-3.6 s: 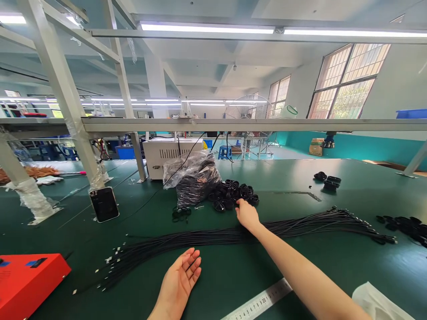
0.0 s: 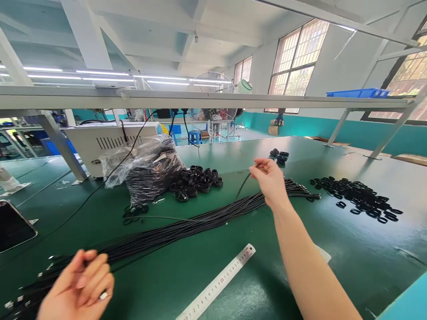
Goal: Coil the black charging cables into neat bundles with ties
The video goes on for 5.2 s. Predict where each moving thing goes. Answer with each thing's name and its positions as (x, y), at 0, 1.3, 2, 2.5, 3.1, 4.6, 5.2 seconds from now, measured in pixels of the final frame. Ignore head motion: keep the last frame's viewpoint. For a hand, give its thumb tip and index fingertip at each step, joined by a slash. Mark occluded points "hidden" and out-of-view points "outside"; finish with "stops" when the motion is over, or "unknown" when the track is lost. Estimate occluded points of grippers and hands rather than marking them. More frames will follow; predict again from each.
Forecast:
black charging cable: (190, 220) (175, 276) (167, 287) (157, 284) (164, 296) (168, 303) (170, 316)
right hand: (251, 166)/(255, 160) (167, 253)/(174, 264) (165, 258)/(170, 268) (160, 258)/(169, 266) (172, 300)/(175, 308) (169, 285)/(170, 298) outside/(182, 306)

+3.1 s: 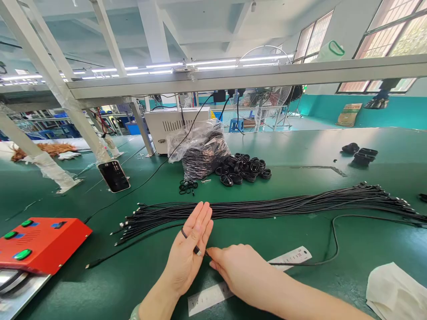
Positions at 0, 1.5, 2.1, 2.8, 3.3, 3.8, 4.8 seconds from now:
black charging cable: (210, 254) (214, 260) (217, 270) (220, 277) (215, 271) (188, 250) (185, 255)
left hand: (200, 219)/(204, 202) (236, 259)/(249, 276) (236, 282)/(255, 293) (248, 286)/(262, 281) (230, 268)/(252, 258) (193, 224)/(196, 199) (189, 220)/(204, 205)
right hand: (216, 260)/(217, 267) (216, 248)/(215, 257) (211, 271)/(225, 267) (208, 278)/(233, 270) (202, 232)/(221, 243) unknown

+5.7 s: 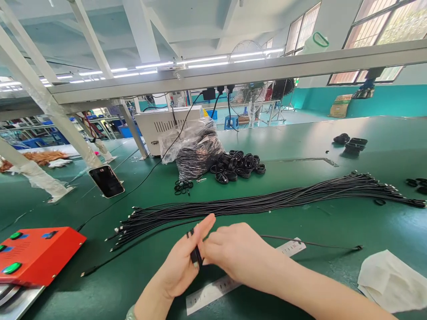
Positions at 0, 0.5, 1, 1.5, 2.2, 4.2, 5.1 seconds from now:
black charging cable: (195, 253) (184, 254) (183, 239) (200, 269) (180, 235) (198, 252) (205, 258)
left hand: (200, 224)/(213, 216) (186, 219)/(202, 208) (185, 218)/(188, 203) (204, 234)/(231, 249) (176, 212)/(185, 198) (200, 222)/(217, 219) (225, 255)/(232, 250)
right hand: (212, 253)/(215, 258) (211, 232)/(208, 239) (229, 253)/(218, 255) (210, 225)/(216, 227) (211, 258)/(219, 263) (322, 179)/(307, 179) (207, 237)/(192, 228)

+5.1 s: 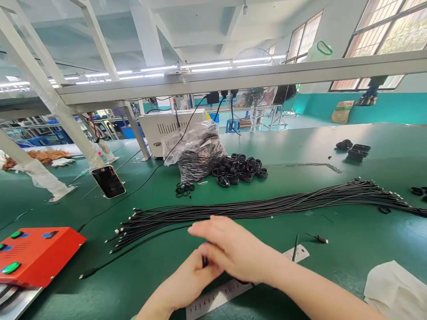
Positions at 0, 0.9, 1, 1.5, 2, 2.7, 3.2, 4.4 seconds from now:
black charging cable: (206, 262) (206, 272) (206, 262) (203, 255) (184, 257) (169, 268) (189, 284) (101, 310)
left hand: (226, 261)/(234, 255) (192, 233)/(199, 206) (194, 236)/(203, 209) (209, 277)/(226, 248) (197, 247)/(208, 219) (173, 242)/(181, 220) (195, 254)/(205, 244) (83, 282)/(92, 237)
right hand: (208, 241)/(193, 231) (218, 285)/(228, 285) (212, 263)/(219, 271) (210, 242)/(209, 248) (207, 247)/(195, 246) (215, 297)/(208, 309) (208, 271)/(205, 271) (170, 270)/(168, 278)

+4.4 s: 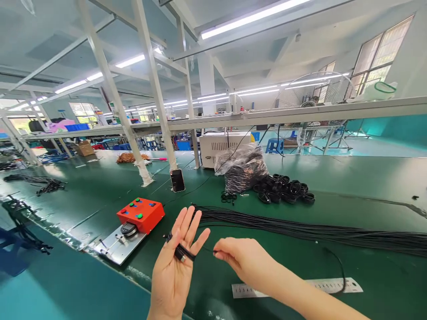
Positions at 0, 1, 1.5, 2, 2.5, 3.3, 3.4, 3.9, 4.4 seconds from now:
black charging cable: (183, 252) (210, 261) (216, 248) (234, 279) (222, 259) (235, 263) (234, 263) (235, 265) (242, 262)
left hand: (178, 230)/(181, 207) (209, 235)/(219, 217) (216, 229)/(219, 220) (241, 254)/(263, 272) (218, 225)/(235, 220) (237, 247)/(244, 268) (236, 247)/(242, 259) (239, 251)/(246, 248) (247, 256)/(254, 269)
right hand: (220, 248)/(218, 254) (242, 250)/(232, 246) (269, 297)/(261, 295) (252, 243)/(251, 247) (271, 292)/(277, 306) (250, 250)/(244, 259) (245, 256)/(236, 261) (242, 296)/(229, 260) (235, 280)/(238, 278)

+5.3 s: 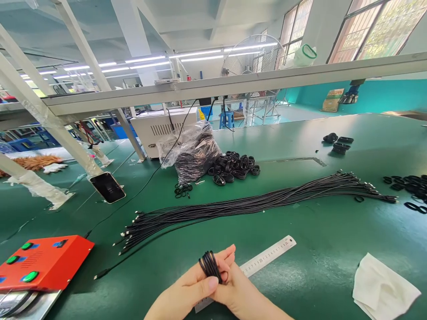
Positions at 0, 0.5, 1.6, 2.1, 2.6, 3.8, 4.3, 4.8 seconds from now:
black charging cable: (210, 267) (214, 262) (206, 263) (206, 263) (208, 261) (215, 256) (217, 266) (220, 263)
left hand: (217, 279)/(228, 273) (206, 261)/(219, 249) (208, 247)/(212, 248) (210, 252)/(215, 252) (215, 254)/(217, 249) (215, 260)/(221, 246) (220, 276)/(226, 262) (220, 261)/(220, 261)
right hand: (202, 287)/(206, 277) (202, 273)/(207, 271) (217, 261)/(217, 262) (208, 253)/(217, 265) (215, 260)/(210, 261) (222, 252)/(210, 239) (215, 269)/(218, 267) (216, 265)/(220, 265)

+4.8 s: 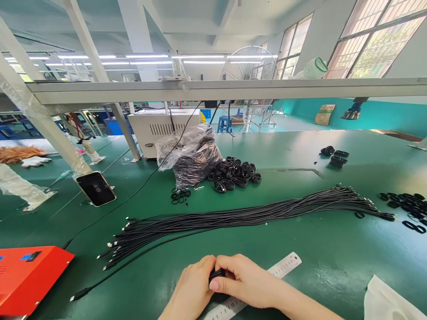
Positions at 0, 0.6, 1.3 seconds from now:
black charging cable: (218, 279) (175, 240) (185, 241)
small black elastic tie: hidden (187, 225) (206, 236)
left hand: (217, 276)/(217, 276) (189, 228)/(191, 224) (198, 234)/(200, 237)
right hand: (214, 283)/(218, 283) (182, 218)/(189, 222) (205, 239)/(197, 236)

